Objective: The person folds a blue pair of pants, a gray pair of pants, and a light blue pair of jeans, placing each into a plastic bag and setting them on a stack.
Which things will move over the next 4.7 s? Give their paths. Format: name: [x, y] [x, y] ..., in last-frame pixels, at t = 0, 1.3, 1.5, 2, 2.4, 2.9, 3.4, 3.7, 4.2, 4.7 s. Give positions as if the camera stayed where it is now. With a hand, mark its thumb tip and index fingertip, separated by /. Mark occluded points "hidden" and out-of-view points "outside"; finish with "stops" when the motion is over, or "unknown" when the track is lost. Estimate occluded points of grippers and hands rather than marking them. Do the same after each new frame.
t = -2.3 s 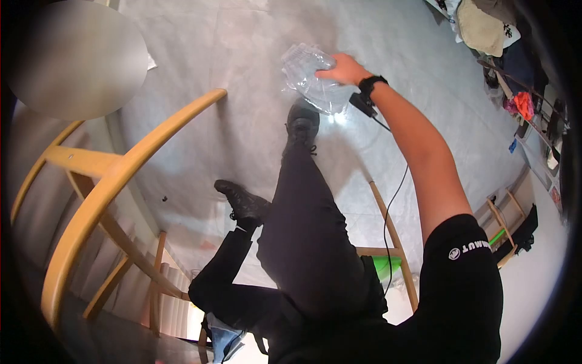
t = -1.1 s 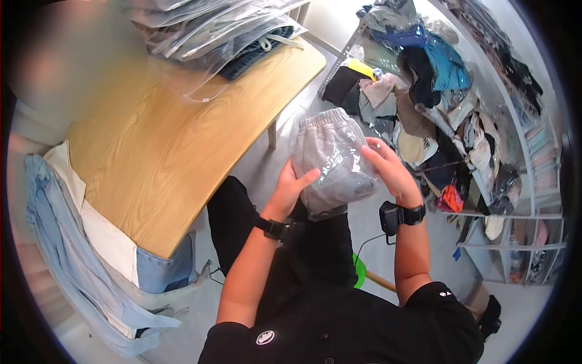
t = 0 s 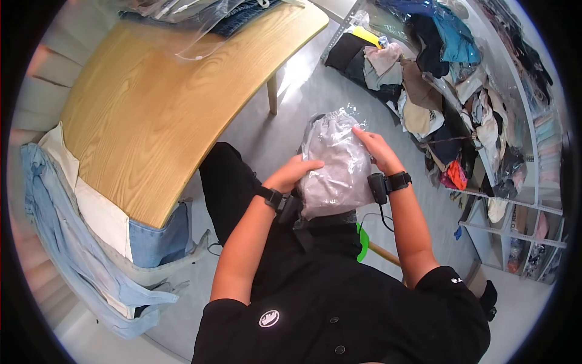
gray pants in a clear plastic bag: [335, 166] [351, 71] [374, 76] [409, 65] [484, 52] hidden hidden hidden hidden hidden
left hand: [324, 158]/[327, 155] [352, 97]/[327, 62] [380, 104]/[347, 72] [453, 88]/[444, 22] [501, 70]/[512, 47] unknown
right hand: [355, 129]/[356, 140] [402, 66]/[399, 62] [416, 50]/[411, 54] [497, 72]/[465, 103] [511, 81]/[491, 85] [555, 101]/[550, 95] unknown

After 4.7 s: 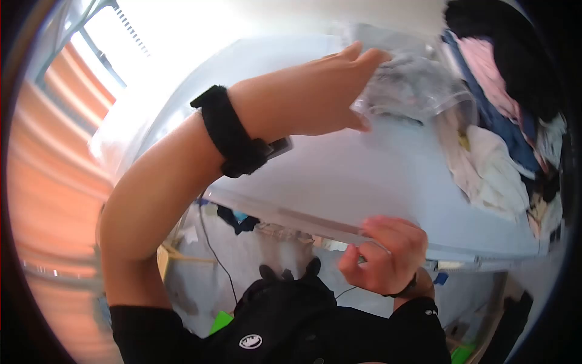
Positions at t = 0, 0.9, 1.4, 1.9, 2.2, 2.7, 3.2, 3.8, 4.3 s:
green chair with wooden frame: [221, 323] [221, 323] [221, 323] [221, 323] [221, 323] [221, 323] [204, 353] hidden hidden
left hand: [364, 114]/[384, 59] [215, 313]/[226, 318] [198, 328]/[207, 330] [192, 320]/[197, 321] [187, 321]/[194, 323] [201, 339]/[204, 340] outside/[184, 361] [162, 359]/[168, 359] [185, 363]/[190, 362]
right hand: [354, 244]/[367, 246] [265, 276]/[273, 277] [199, 286]/[206, 285] [176, 264]/[183, 260] [172, 261]/[178, 257] [202, 263]/[205, 264] [180, 318]/[185, 317] [173, 330]/[179, 328] [203, 315]/[206, 312]

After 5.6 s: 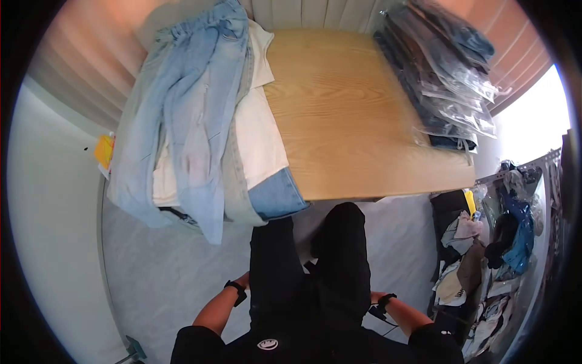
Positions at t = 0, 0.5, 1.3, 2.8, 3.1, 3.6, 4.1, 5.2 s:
light blue elastic-waist jeans: [189, 114] [189, 114] [189, 114] [193, 107] [191, 114] [193, 111] [197, 156] [250, 129]
left hand: [266, 273]/[270, 269] [270, 277]/[270, 269] [261, 268]/[261, 264] [203, 172]/[188, 166] [171, 171]/[169, 171] [175, 153]/[171, 159] [121, 261]/[127, 250] [132, 199]/[136, 197]
right hand: [375, 314]/[377, 312] [375, 306]/[378, 304] [371, 292]/[374, 290] [369, 220]/[367, 218] [368, 214]/[365, 208] [325, 209]/[320, 201] [328, 213]/[322, 204] [375, 58]/[394, 50]

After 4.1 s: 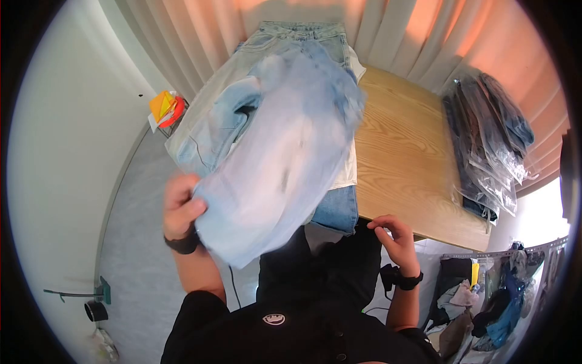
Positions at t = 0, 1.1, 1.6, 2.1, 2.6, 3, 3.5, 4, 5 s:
light blue elastic-waist jeans: [282, 146] [325, 142] [346, 175] [331, 179] [337, 149] [340, 146] [348, 155] [342, 150] [323, 158]
left hand: [202, 202]/[209, 196] [222, 155]/[223, 155] [228, 166]/[219, 150] [209, 169]/[191, 169] [154, 144]/[154, 143] [190, 111]/[176, 106] [261, 232]/[257, 213] [267, 228]/[267, 222] [145, 194]/[143, 172]
right hand: [380, 228]/[378, 219] [443, 122]/[459, 119] [445, 148]/[452, 132] [414, 125]/[413, 131] [451, 91]/[443, 92] [427, 85]/[426, 88] [433, 156]/[438, 143] [448, 148]/[449, 148] [454, 108]/[450, 105]

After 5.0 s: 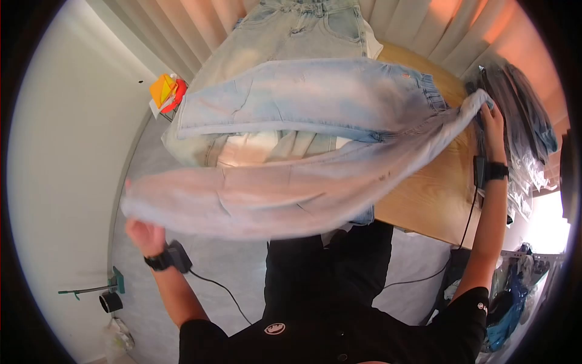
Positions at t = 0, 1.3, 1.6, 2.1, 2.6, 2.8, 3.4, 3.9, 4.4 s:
light blue elastic-waist jeans: [336, 150] [330, 136] [327, 135] [329, 134] [329, 137] [332, 136] [349, 137] [366, 139] [362, 138]
left hand: [139, 207]/[136, 180] [184, 132]/[183, 132] [183, 125]/[180, 123] [189, 113]/[185, 111] [184, 135]/[192, 127] [190, 131]/[202, 121] [266, 91]/[257, 74] [345, 162]/[350, 135] [357, 182]/[357, 156]
right hand: [483, 102]/[479, 97] [472, 147]/[472, 148] [468, 161]/[466, 168] [480, 163]/[479, 159] [463, 200]/[458, 191] [460, 192]/[455, 183] [452, 170]/[441, 156] [451, 168]/[441, 156] [402, 164]/[409, 135]

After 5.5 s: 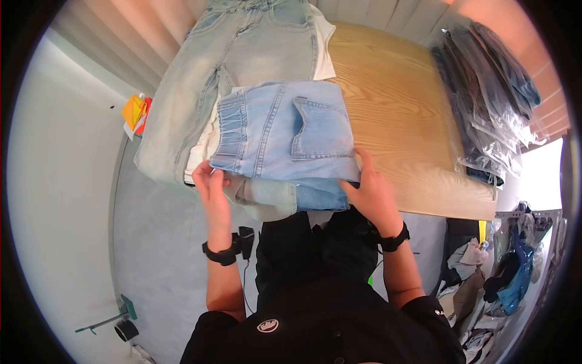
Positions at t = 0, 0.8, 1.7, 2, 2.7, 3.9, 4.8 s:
light blue elastic-waist jeans: [286, 130] [386, 128] [386, 128] [386, 128] [386, 128] [386, 128] [382, 131]
empty clear plastic bag: hidden hidden hidden hidden hidden [482, 228] [333, 114]
left hand: [217, 168]/[214, 160] [354, 212]/[355, 182] [426, 214]/[443, 204] [417, 214]/[442, 203] [419, 214]/[441, 204] [452, 249]/[458, 207] [312, 161]/[321, 142]
right hand: [349, 180]/[363, 148] [468, 161]/[479, 147] unknown

